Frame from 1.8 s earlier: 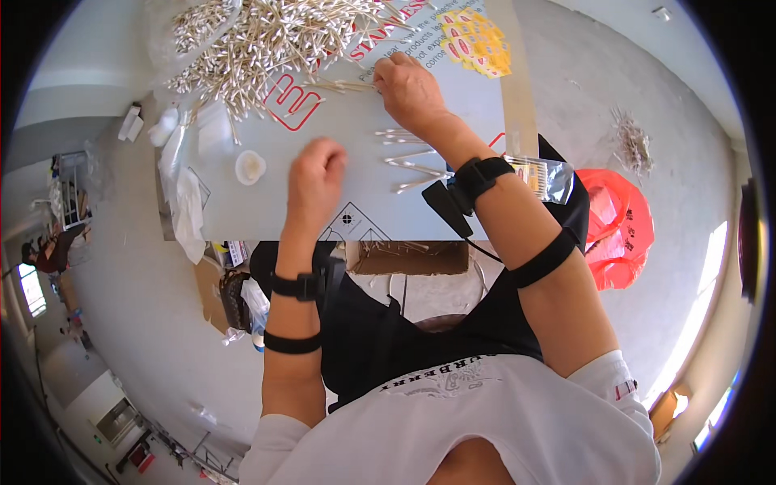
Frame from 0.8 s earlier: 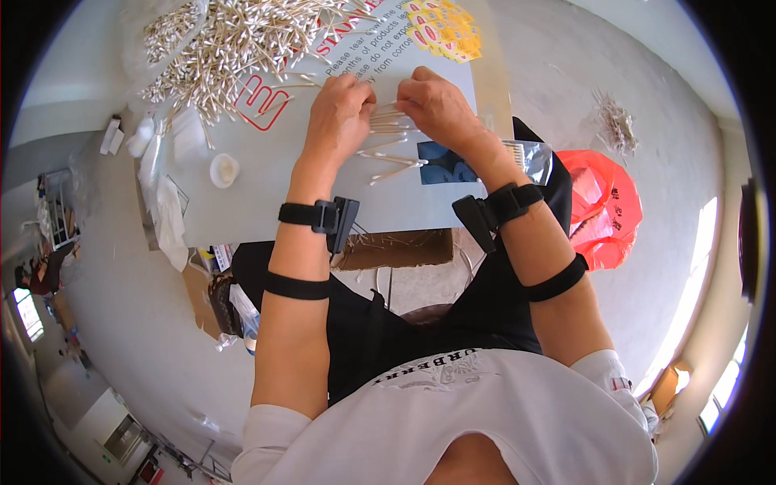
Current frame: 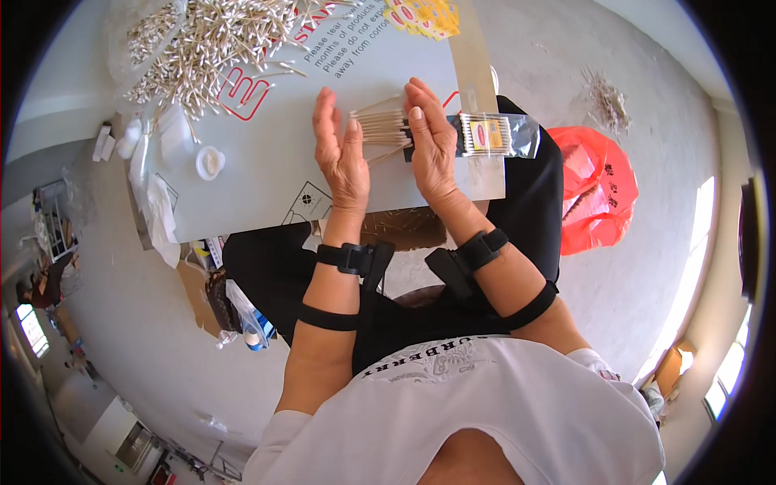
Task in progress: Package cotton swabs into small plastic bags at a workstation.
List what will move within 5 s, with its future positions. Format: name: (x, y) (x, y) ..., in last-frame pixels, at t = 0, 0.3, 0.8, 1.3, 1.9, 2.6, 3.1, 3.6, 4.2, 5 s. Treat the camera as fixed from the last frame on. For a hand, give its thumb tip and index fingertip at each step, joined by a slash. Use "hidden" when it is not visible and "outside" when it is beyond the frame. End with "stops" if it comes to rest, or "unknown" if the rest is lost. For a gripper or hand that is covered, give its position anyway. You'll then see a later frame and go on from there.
bunch of cotton swabs: (381, 129) (383, 130) (384, 134) (391, 147) (383, 151) (388, 150) (399, 132) stops
left hand: (356, 121)/(331, 91) (384, 158)/(365, 105) (396, 154)/(363, 108) (375, 130)/(378, 109) (378, 145)/(343, 109) (389, 160)/(356, 117) (381, 120)/(354, 90) (393, 165)/(395, 162) (389, 163)/(393, 161) (399, 153)/(390, 108)
right hand: (415, 109)/(408, 89) (407, 159)/(402, 147) (409, 153)/(411, 136) (414, 119)/(404, 98) (417, 150)/(421, 125) (432, 173)/(429, 162) (425, 123)/(425, 97) (438, 156)/(434, 146) (434, 157)/(435, 154) (434, 159)/(438, 152)

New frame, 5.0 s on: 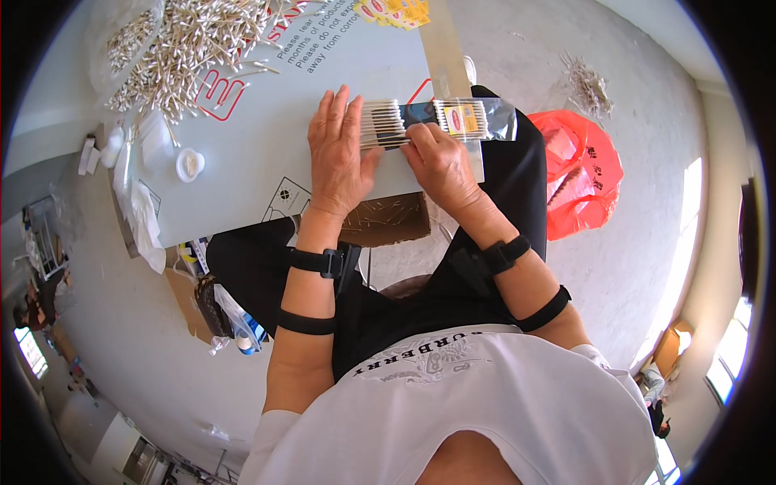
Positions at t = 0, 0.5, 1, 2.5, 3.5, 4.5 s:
bunch of cotton swabs: (377, 124) (378, 126) (378, 124) (380, 125) (383, 125) (396, 121)
right hand: (409, 148)/(412, 140) (407, 143)/(407, 132) (404, 145)/(406, 132) (404, 128)/(402, 114) (407, 154)/(409, 100) (475, 105)/(483, 73)

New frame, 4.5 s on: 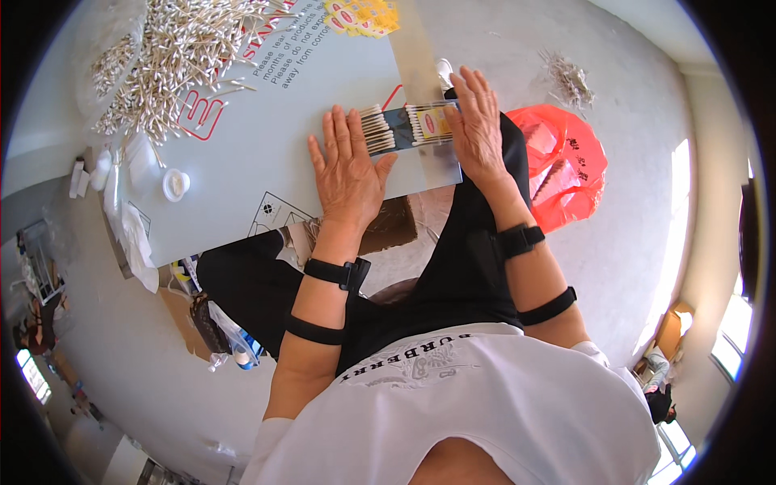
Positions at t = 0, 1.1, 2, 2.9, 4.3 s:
bunch of cotton swabs: (371, 131) (411, 126) (401, 126) (407, 124) (426, 124)
left hand: (390, 153)/(352, 112) (434, 147)/(400, 99) (388, 153)/(389, 155) (402, 151)/(403, 142) (403, 117)/(382, 89)

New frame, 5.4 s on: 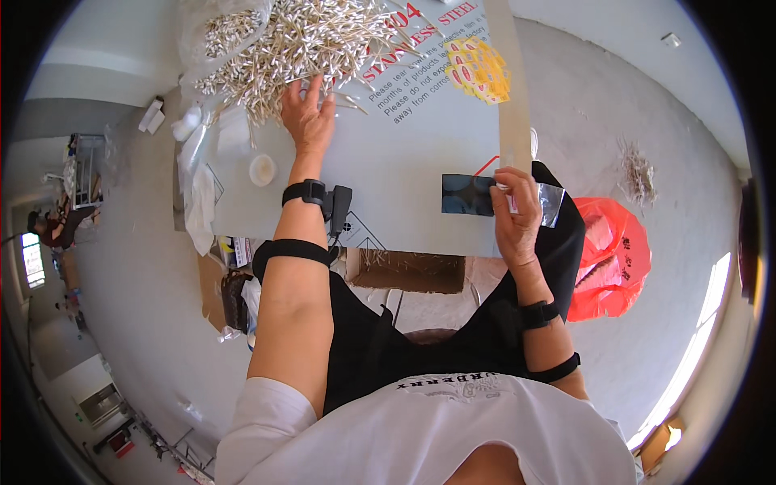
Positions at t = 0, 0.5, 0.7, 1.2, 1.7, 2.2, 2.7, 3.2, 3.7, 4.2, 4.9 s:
large heap of loose cotton swabs: (297, 51) (306, 39) (307, 35) (304, 45) (307, 61) (304, 76) (307, 74) (302, 79) stops
left hand: (334, 98)/(320, 77) (353, 52)/(331, 19) (332, 42)/(321, 16) (323, 86)/(314, 59) (353, 116)/(345, 84) (376, 168)/(382, 138) (344, 149)/(364, 128) (329, 158)/(318, 145) (357, 181)/(356, 164) (356, 145)/(355, 125) (348, 122)/(332, 84)
right hand: (496, 190)/(499, 178) (451, 194)/(454, 179) (446, 195)/(449, 180) (447, 189)/(449, 177) unknown

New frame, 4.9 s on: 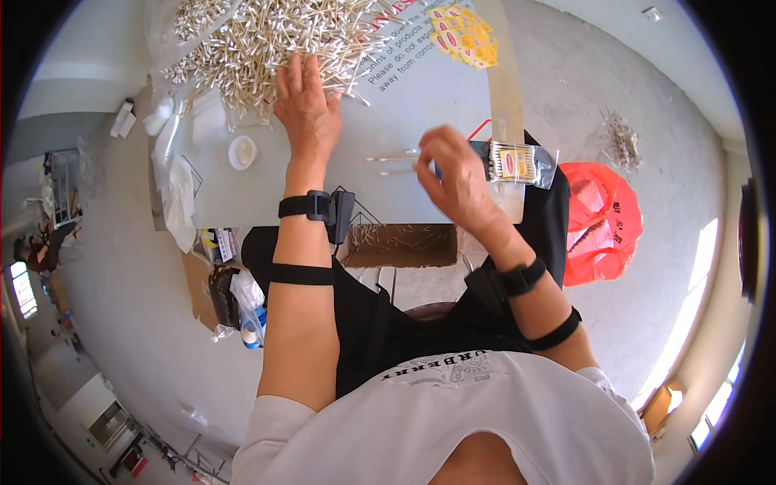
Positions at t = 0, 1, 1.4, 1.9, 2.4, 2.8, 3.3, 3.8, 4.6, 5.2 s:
large heap of loose cotton swabs: (279, 53) (299, 49) stops
left hand: (331, 95)/(314, 58) (345, 104)/(353, 94) (370, 142)/(378, 124) (362, 138)/(367, 120) (379, 157)/(386, 146) (401, 143)/(404, 138) (344, 120)/(345, 109) (339, 109)/(341, 100) (364, 112)/(365, 108) (387, 112)/(387, 107)
right hand: (422, 166)/(427, 157) (401, 103)/(403, 97) (424, 112)/(429, 114) (428, 111)/(431, 112) (425, 109)/(428, 111) (424, 111)/(427, 111) (411, 117)/(403, 94) (405, 121)/(405, 105) (427, 123)/(426, 102) (422, 126)/(418, 108)

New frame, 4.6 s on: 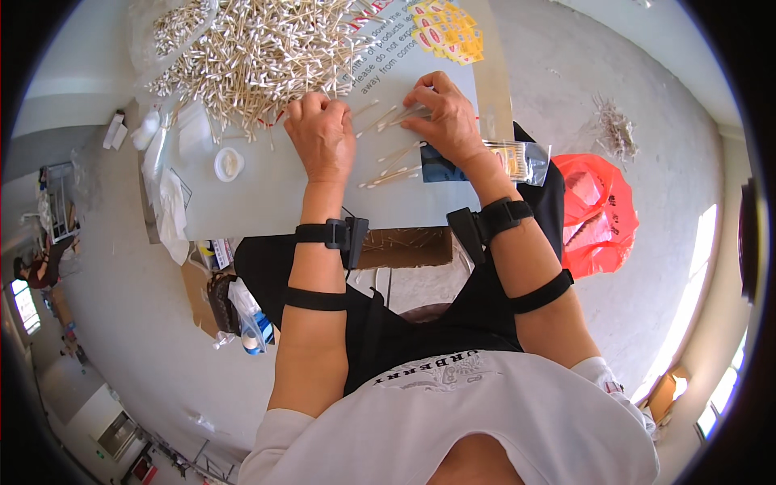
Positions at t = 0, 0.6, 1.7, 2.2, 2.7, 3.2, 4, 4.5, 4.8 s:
bunch of cotton swabs: (394, 167) (394, 167) (394, 167) (413, 157) (425, 147) (427, 154) (424, 151) (430, 157) (423, 155)
left hand: (346, 116)/(346, 112) (369, 114)/(368, 109) (361, 127)/(360, 124) (418, 182)/(395, 132) (429, 156)/(406, 108) (404, 123)/(379, 95) (421, 159)/(393, 116) (417, 157)/(396, 117) (405, 141)/(378, 108)
right hand: (411, 123)/(408, 101) (406, 126)/(400, 108) (392, 75)/(387, 68) (423, 130)/(418, 123) (429, 127)/(422, 107) (430, 113)/(427, 96) (439, 133)/(435, 129) (457, 125)/(454, 116) (438, 123)/(434, 115)

